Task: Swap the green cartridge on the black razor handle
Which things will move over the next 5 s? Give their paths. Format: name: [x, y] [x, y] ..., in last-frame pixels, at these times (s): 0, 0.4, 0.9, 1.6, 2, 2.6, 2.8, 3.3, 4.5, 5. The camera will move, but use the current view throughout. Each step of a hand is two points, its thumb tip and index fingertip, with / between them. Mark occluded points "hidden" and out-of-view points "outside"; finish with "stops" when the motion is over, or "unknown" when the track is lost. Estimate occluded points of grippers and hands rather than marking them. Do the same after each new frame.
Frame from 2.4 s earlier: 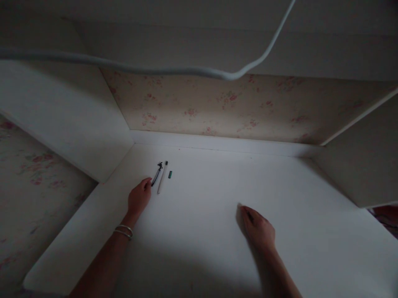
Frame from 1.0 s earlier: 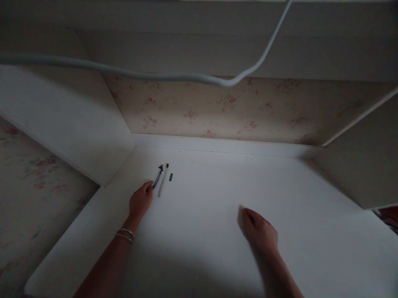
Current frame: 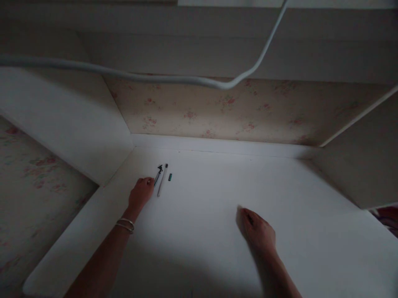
black razor handle: [157, 176] [159, 175] [156, 175] [197, 196] [202, 198] [202, 202] [198, 213] [197, 213] [205, 189] [199, 175]
green razor cartridge: [160, 167] [164, 167] [157, 164] [202, 184] [210, 187] [200, 191] [195, 195] [196, 196] [184, 195] [183, 203]
left hand: [154, 181]/[154, 182] [157, 181]/[156, 182] [156, 182]/[156, 181] [198, 206]/[199, 199] [202, 211]/[201, 202] [188, 198]/[196, 196] [189, 196]/[199, 198] [189, 197]/[199, 197] [184, 199]/[186, 194] [186, 208]/[182, 201]
right hand: [243, 213]/[242, 211] [244, 213]/[242, 211] [243, 212]/[242, 211] [200, 195]/[195, 194] [205, 194]/[200, 197] [198, 202]/[198, 205] [199, 204]/[195, 215] [198, 205]/[196, 218] [205, 192]/[204, 188] [201, 180]/[202, 181]

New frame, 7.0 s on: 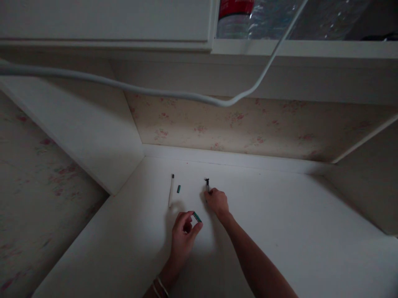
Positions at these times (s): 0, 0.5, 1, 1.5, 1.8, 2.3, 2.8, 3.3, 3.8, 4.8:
green razor cartridge: [197, 217] [196, 217] [202, 224] [209, 228] [209, 232] [207, 234] [199, 225] [194, 225] [193, 221] [195, 214]
white toothbrush: [171, 191] [171, 191] [171, 191] [171, 191] [171, 191] [171, 191] [171, 191] [170, 191] [182, 198] [203, 225]
left hand: [199, 223]/[194, 214] [199, 223]/[195, 213] [205, 229]/[199, 219] [201, 229]/[204, 224] [203, 231]/[205, 227] [202, 232]/[204, 233] [193, 225]/[196, 223] [186, 225]/[189, 222] [186, 222]/[189, 219] [190, 216]/[192, 214]
right hand: [207, 192]/[210, 195] [208, 200]/[206, 204] [204, 220]/[205, 228] [210, 224]/[210, 230] [209, 229]/[211, 235] [208, 230]/[208, 236] [198, 212]/[196, 215] [170, 210]/[169, 204] [187, 214]/[184, 204] [206, 239]/[201, 243]

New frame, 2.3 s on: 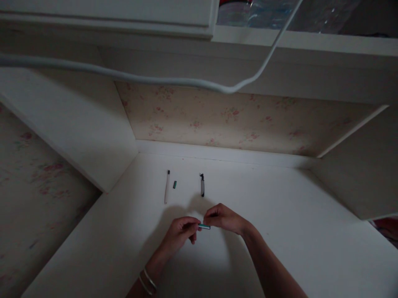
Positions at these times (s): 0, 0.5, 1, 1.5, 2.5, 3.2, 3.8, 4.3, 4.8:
green razor cartridge: [204, 226] [196, 219] [191, 219] [190, 215] [191, 208] stops
white toothbrush: [167, 187] [167, 187] [166, 187] [178, 194] [200, 219] [199, 220] [197, 221] [194, 225] [199, 221]
left hand: [199, 224]/[201, 226] [189, 219]/[192, 217] [183, 219]/[186, 216] [183, 216]/[185, 213] [187, 210]/[189, 208] stops
right hand: [205, 223]/[204, 228] [194, 206]/[192, 209] [166, 205]/[165, 200] [183, 209]/[180, 199] [203, 231]/[198, 235] [202, 232]/[197, 236] [201, 233]/[196, 237] [199, 238]/[194, 240] [203, 235]/[198, 239]

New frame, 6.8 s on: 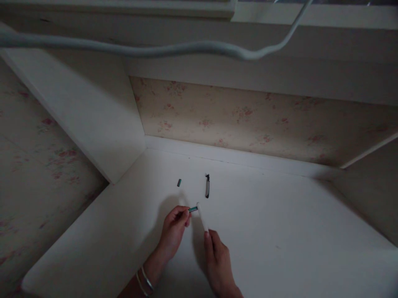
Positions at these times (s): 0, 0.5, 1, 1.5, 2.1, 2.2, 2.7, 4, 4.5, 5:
white toothbrush: [203, 220] [198, 222] [194, 225] [199, 222] [200, 221] [195, 224] [200, 221] [201, 221] [195, 224] [197, 222]

